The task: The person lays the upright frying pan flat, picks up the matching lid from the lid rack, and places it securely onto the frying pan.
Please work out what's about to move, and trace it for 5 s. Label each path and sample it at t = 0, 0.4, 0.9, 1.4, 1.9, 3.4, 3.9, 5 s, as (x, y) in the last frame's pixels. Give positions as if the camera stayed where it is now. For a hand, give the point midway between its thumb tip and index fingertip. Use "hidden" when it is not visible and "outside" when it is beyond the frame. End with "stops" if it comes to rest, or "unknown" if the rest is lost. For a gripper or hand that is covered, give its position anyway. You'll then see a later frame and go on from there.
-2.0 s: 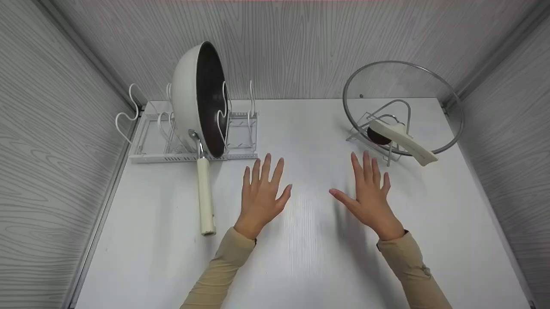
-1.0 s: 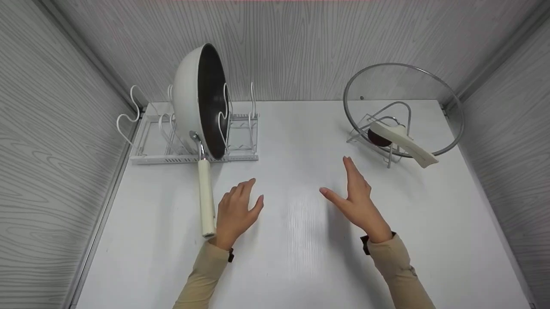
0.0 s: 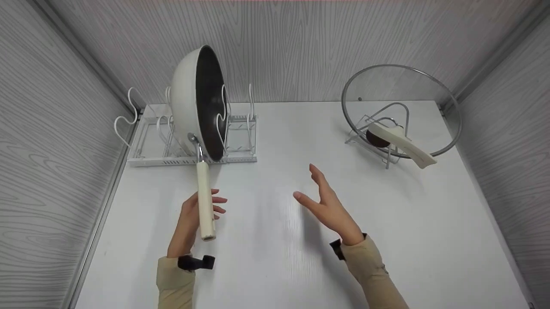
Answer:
left hand: (212, 188) (207, 182) (195, 167) (204, 159) (206, 156) (210, 162) (210, 162) (210, 167)
right hand: (300, 174) (279, 174) (241, 183) (216, 190) (199, 191) (188, 207) (189, 205) (191, 213)

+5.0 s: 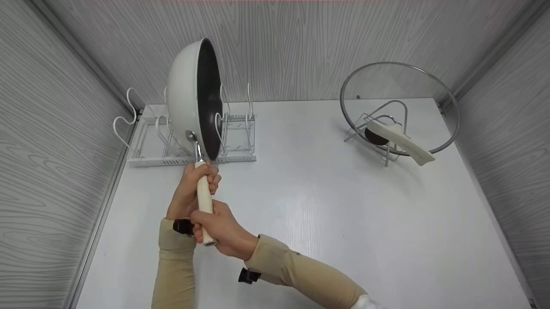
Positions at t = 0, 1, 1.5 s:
white frying pan with dark interior: (197, 106) (186, 96) (180, 88)
right hand: (189, 212) (187, 225) (186, 232)

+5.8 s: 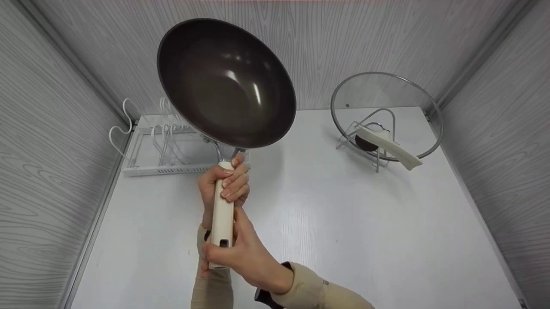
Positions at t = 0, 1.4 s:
white frying pan with dark interior: (226, 90) (221, 102)
right hand: (204, 220) (260, 155)

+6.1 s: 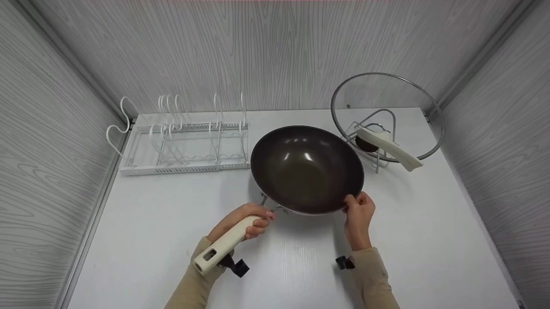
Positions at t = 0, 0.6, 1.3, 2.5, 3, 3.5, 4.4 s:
left hand: (267, 212) (268, 210) (252, 201) (228, 188) (242, 198) (253, 203) (262, 191)
right hand: (347, 197) (346, 199) (334, 206) (337, 196) (337, 200) (339, 202) (273, 237)

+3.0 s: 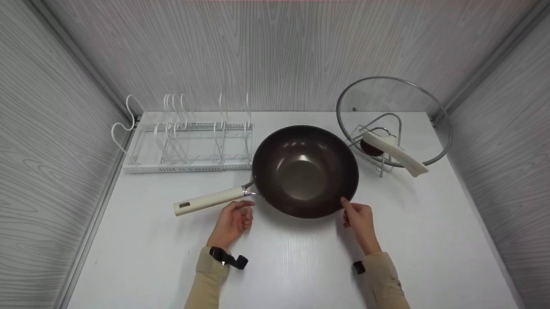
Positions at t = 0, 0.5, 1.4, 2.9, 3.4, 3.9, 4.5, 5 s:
glass lid with cream handle: (394, 124) (394, 124) (394, 124) (394, 124) (394, 123) (395, 124) (401, 120) (415, 110)
left hand: (245, 199) (256, 205) (265, 193) (323, 147) (344, 139) (357, 144) (360, 144) (361, 141)
right hand: (340, 203) (343, 206) (275, 239) (391, 150) (390, 144) (392, 146) (397, 142) (406, 136)

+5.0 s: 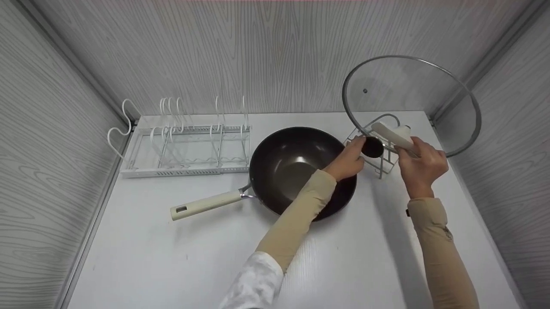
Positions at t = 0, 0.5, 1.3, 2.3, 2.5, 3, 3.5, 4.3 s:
glass lid with cream handle: (412, 109) (433, 101) (435, 114) (391, 145) (378, 148) (350, 154) (332, 155) (313, 161)
left hand: (359, 142) (360, 147) (349, 176) (265, 197) (253, 198) (224, 196) (219, 193) (218, 190)
right hand: (403, 135) (414, 134) (409, 154) (378, 187) (371, 191) (354, 195) (342, 191) (328, 177)

